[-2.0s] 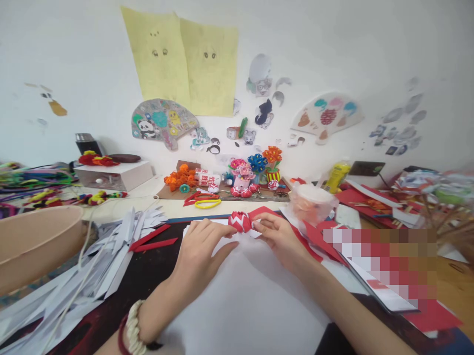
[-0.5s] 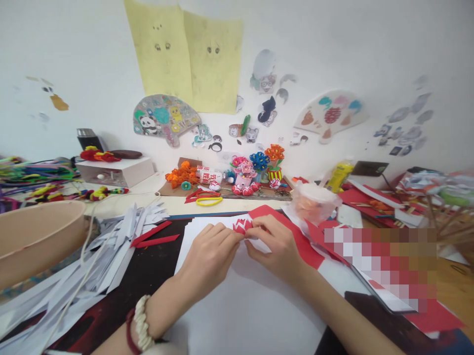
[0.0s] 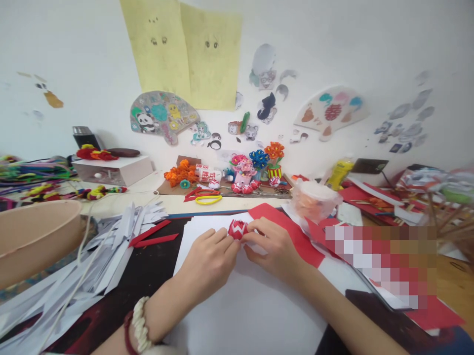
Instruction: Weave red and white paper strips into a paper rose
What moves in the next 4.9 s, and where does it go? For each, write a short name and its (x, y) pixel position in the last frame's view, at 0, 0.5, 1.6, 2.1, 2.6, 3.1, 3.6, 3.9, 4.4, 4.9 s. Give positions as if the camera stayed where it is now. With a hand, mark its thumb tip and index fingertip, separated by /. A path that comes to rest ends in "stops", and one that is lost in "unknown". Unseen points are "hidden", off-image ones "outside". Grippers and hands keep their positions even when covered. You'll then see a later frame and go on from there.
red and white woven paper rose: (238, 230) (238, 232) (243, 229) (242, 232) (243, 234) (247, 244) (246, 235) (250, 225) (250, 220) (251, 228)
left hand: (237, 247)/(234, 256) (235, 247)/(233, 257) (237, 238)/(243, 244) (242, 236)/(243, 242) (241, 229)/(238, 236) (244, 231)/(238, 242) (240, 227)/(236, 238) (240, 233)/(245, 239) (242, 235)/(247, 237) (245, 238)/(247, 244)
right hand: (247, 241)/(242, 246) (246, 247)/(247, 259) (251, 238)/(248, 243) (248, 233)/(251, 237) (239, 254)/(239, 219) (238, 271)/(236, 246) (241, 255)/(236, 223) (256, 224)/(241, 211) (250, 225)/(252, 202) (250, 229)/(244, 209)

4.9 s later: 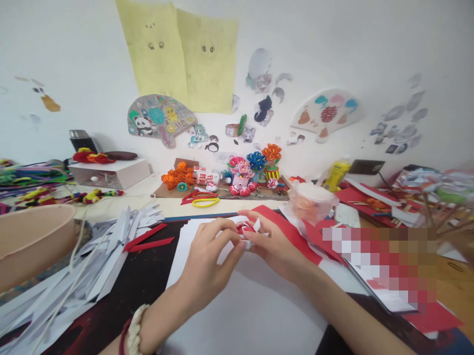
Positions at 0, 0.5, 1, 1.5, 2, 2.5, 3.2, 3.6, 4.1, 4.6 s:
red and white woven paper rose: (247, 231) (245, 235) (245, 235) (248, 235) (246, 231) (244, 226) (240, 230) (244, 233) (239, 232) (237, 232)
left hand: (240, 242)/(242, 247) (235, 233)/(236, 245) (237, 234)/(238, 244) (240, 239)/(240, 250) (234, 234)/(236, 241) (241, 244)/(241, 235) (234, 245)/(238, 247) (234, 252)/(231, 267) (228, 249)/(227, 265) (230, 251)/(229, 264)
right hand: (245, 232)/(240, 212) (246, 232)/(237, 214) (243, 239)/(240, 218) (240, 251)/(239, 221) (255, 226)/(245, 206) (247, 230)/(245, 216) (237, 253)/(235, 223) (240, 247)/(240, 214) (237, 248)/(248, 257) (239, 246)/(244, 251)

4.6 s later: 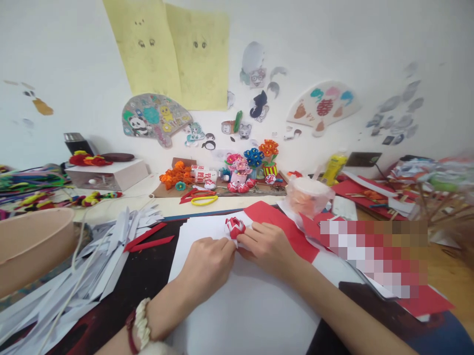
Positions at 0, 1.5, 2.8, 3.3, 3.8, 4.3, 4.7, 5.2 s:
red and white woven paper rose: (236, 229) (234, 233) (234, 231) (235, 227) (235, 227) (236, 231) (241, 235) (246, 240)
left hand: (229, 247)/(228, 259) (229, 248)/(229, 262) (233, 247)/(232, 256) (235, 240)/(231, 244) (234, 240)/(235, 245) (233, 238)/(236, 243) (238, 231)/(234, 242) (237, 231)/(230, 241)
right hand: (238, 242)/(243, 246) (247, 245)/(246, 256) (242, 241)/(243, 250) (246, 236)/(245, 242) (246, 236)/(246, 242) (246, 232)/(246, 242) (237, 238)/(243, 204) (238, 256)/(234, 238)

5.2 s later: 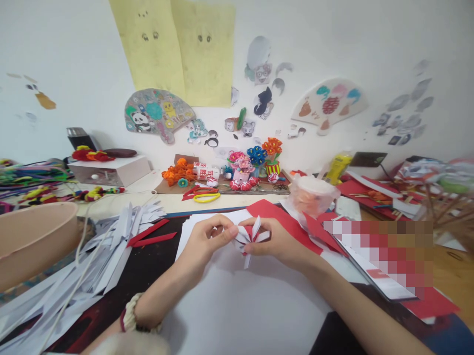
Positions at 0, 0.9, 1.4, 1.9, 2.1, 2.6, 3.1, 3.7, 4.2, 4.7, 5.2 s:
red and white woven paper rose: (250, 238) (250, 238) (252, 233) (249, 234) (249, 236) (249, 240) (251, 241) (251, 238) (250, 231) (248, 228) (238, 227)
left hand: (241, 229)/(234, 239) (243, 230)/(234, 241) (244, 235)/(235, 235) (242, 236)/(233, 238) (246, 239)/(236, 242) (247, 240)/(241, 249) (248, 240)/(240, 247) (242, 234)/(238, 230) (247, 241)/(249, 231) (244, 245)/(249, 247) (241, 245)/(240, 247)
right hand: (242, 254)/(237, 236) (240, 259)/(235, 239) (238, 249)/(236, 232) (238, 253)/(235, 233) (239, 257)/(234, 236) (241, 264)/(236, 245) (242, 266)/(236, 247) (242, 263)/(234, 238) (238, 248)/(237, 216) (245, 239)/(237, 219) (238, 241)/(247, 234)

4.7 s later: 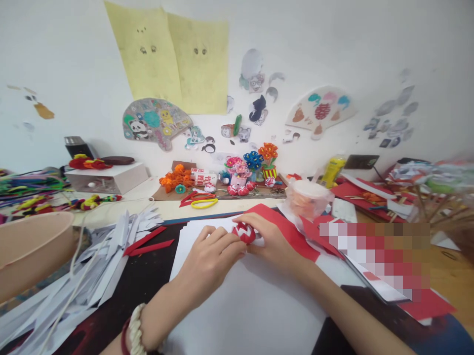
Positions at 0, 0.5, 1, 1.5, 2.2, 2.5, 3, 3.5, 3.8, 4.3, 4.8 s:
red and white woven paper rose: (245, 233) (236, 233) (236, 233) (233, 230) (236, 236) (239, 233) (238, 233) (238, 231) (239, 229) (238, 233) (236, 230)
left hand: (242, 251)/(246, 252) (238, 250)/(238, 253) (238, 249)/(239, 254) (237, 246)/(236, 252) (239, 254)/(237, 265) (239, 247)/(238, 253) (238, 247)/(237, 254) (235, 242)/(238, 248) (234, 239)/(237, 245) (231, 236)/(235, 242) (233, 235)/(235, 240)
right hand: (243, 244)/(235, 224) (236, 246)/(245, 239) (238, 245)/(244, 244) (245, 242)/(246, 252) (249, 248)/(253, 261) (248, 242)/(252, 255) (245, 238)/(249, 250) (247, 235)/(247, 245) (248, 232)/(248, 243) (246, 234)/(247, 243) (239, 240)/(243, 244)

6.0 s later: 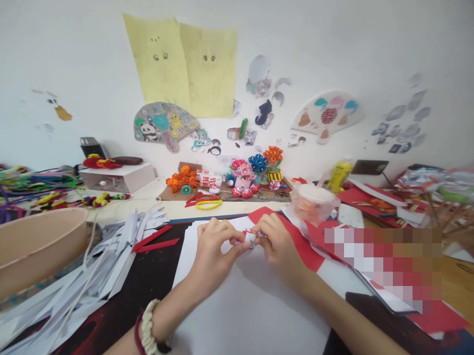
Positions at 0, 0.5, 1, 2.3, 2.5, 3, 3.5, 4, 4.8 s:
left hand: (249, 242)/(245, 246) (241, 230)/(238, 242) (242, 232)/(238, 242) (240, 231)/(238, 239) (242, 232)/(241, 241) (239, 228)/(236, 236) (235, 227)/(232, 234) (241, 243)/(241, 240) (227, 255)/(232, 262)
right hand: (255, 232)/(255, 243) (243, 246)/(240, 223) (245, 250)/(242, 231) (241, 250)/(239, 221) (241, 251)/(240, 221) (247, 249)/(240, 217) (246, 245)/(242, 215) (241, 243)/(242, 226) (243, 246)/(250, 236)

